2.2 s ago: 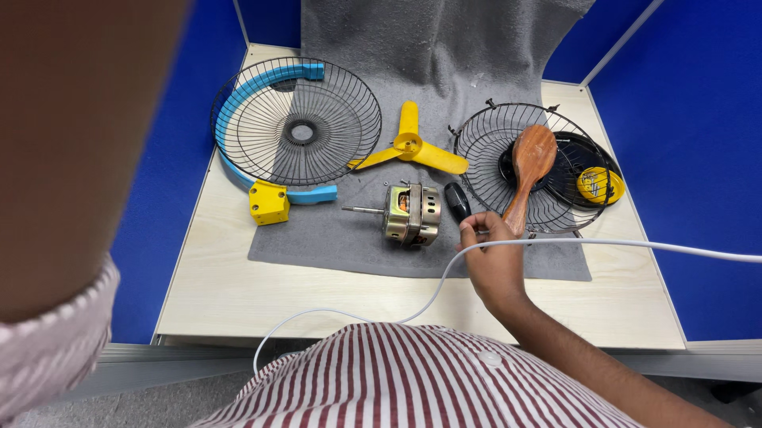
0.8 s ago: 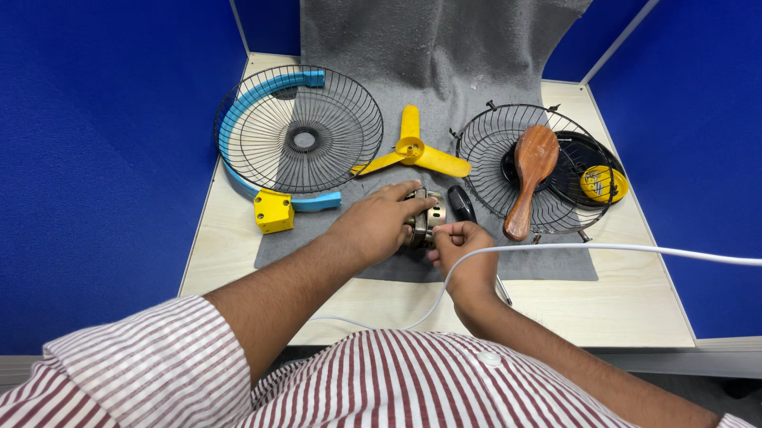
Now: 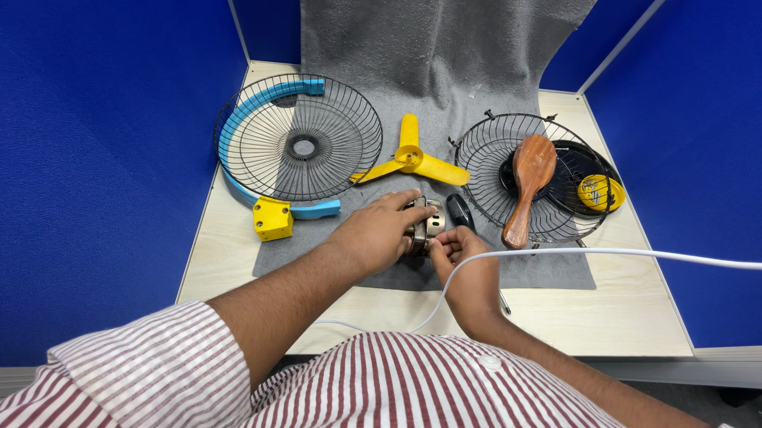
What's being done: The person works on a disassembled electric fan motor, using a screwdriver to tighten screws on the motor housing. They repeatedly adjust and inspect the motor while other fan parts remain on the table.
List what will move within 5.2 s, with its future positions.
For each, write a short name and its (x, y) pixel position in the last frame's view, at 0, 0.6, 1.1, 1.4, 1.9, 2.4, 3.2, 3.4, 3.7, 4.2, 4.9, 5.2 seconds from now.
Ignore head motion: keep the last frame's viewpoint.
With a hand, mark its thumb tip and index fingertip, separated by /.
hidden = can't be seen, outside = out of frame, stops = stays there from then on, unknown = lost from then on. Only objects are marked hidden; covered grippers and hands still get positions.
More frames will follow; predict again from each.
right hand: (433, 244)/(436, 247) (432, 248)/(438, 242) (433, 249)/(436, 240) (433, 249)/(436, 240) (437, 266)/(432, 239) (442, 278)/(433, 233) (437, 281)/(437, 231) (435, 283)/(438, 232) (434, 283)/(438, 230) (439, 287)/(450, 236) (433, 247)/(437, 244) (434, 243)/(435, 243)

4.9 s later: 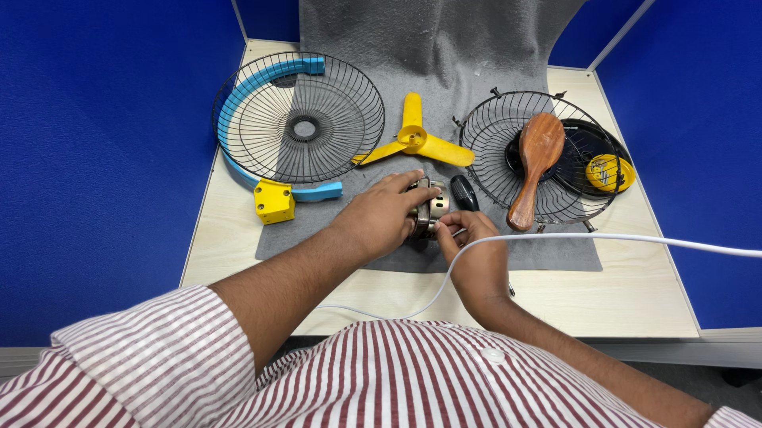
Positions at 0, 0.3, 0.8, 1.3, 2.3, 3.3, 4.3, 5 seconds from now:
left hand: (410, 227)/(435, 189) (410, 228)/(436, 190) (403, 226)/(465, 189) (403, 224)/(450, 205) (404, 224)/(452, 203) stops

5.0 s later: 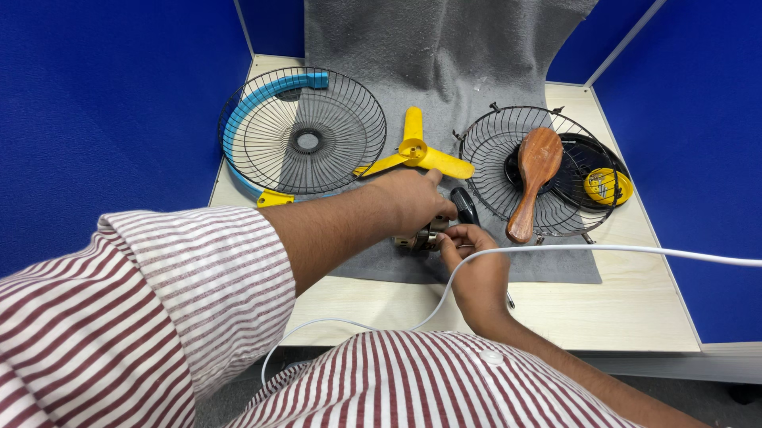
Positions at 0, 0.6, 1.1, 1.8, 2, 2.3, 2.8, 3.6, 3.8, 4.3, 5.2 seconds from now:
right hand: (442, 239)/(443, 237) (443, 242)/(448, 240) (442, 233)/(444, 237) (441, 235)/(441, 240) (441, 236)/(442, 243) (441, 237)/(445, 243) (444, 247)/(453, 232) (444, 276)/(446, 228) (443, 279)/(446, 224) (441, 285)/(443, 227) (445, 285)/(444, 223)

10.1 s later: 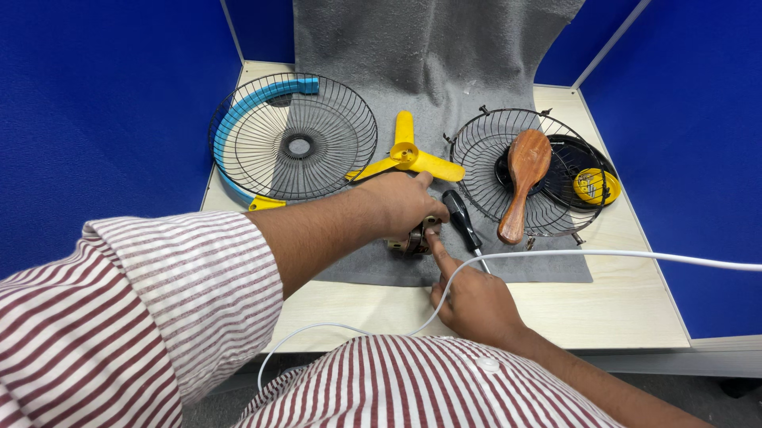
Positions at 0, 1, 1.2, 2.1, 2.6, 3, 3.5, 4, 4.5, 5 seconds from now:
left hand: (398, 244)/(444, 221) (398, 241)/(443, 220) (399, 240)/(443, 221) (398, 246)/(444, 222) (396, 248)/(442, 223) (397, 244)/(443, 220) (400, 242)/(444, 221) (400, 245)/(445, 222) (399, 247)/(448, 194) (395, 243)/(428, 203)
right hand: (438, 292)/(431, 228) (437, 296)/(433, 236) (437, 294)/(432, 233) (436, 293)/(433, 229) (436, 290)/(432, 231) (438, 288)/(440, 225) (438, 287)/(435, 230) (436, 293)/(430, 236) (434, 255)/(447, 206) (432, 254)/(438, 205)

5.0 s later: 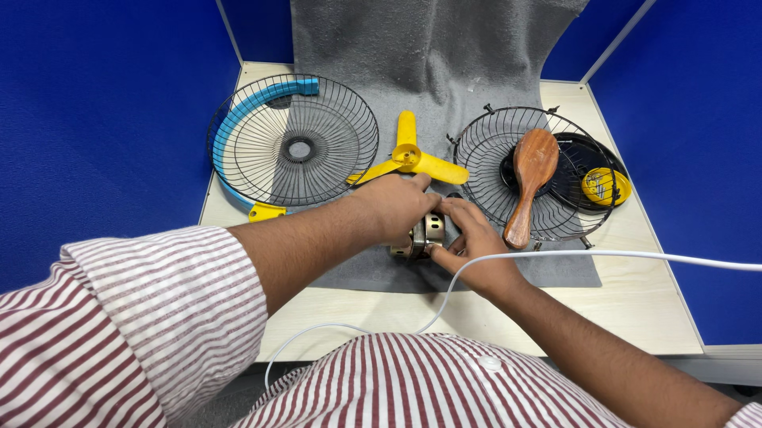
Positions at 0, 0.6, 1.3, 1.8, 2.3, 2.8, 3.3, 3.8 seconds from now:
right hand: (435, 253)/(441, 204) (434, 240)/(441, 203) (432, 253)/(438, 203) (431, 238)/(436, 203) (431, 248)/(435, 201) stops

